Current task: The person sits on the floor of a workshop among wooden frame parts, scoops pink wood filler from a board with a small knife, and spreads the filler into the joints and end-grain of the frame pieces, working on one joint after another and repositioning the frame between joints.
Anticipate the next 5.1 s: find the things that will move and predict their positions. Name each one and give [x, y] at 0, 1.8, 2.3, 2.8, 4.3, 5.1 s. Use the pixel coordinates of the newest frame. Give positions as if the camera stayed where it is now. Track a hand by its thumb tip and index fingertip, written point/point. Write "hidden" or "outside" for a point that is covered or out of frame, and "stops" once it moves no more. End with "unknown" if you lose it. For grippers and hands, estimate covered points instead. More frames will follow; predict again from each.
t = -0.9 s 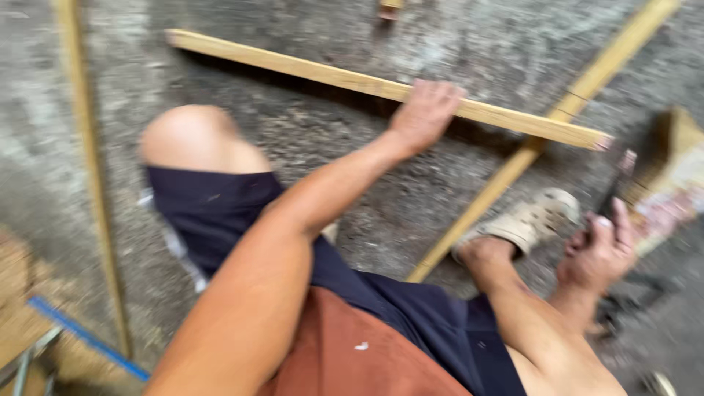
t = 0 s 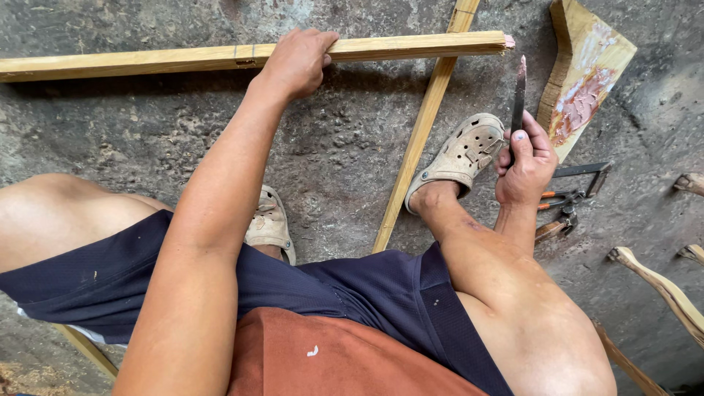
wooden rail with filler-coated tenon ends: [251, 56] hidden [176, 18] [134, 19] [157, 19] outside
small filler knife: [518, 108] [571, 92] [564, 106] [546, 101] [554, 219] outside
wooden board with pink filler: [583, 77] [583, 77] [583, 77] [583, 77] [583, 77] [609, 27]
right hand: [519, 132]/[523, 112] [571, 114]/[568, 111] [564, 117]/[562, 113] [547, 125]/[547, 114] [537, 231]/[548, 227] outside

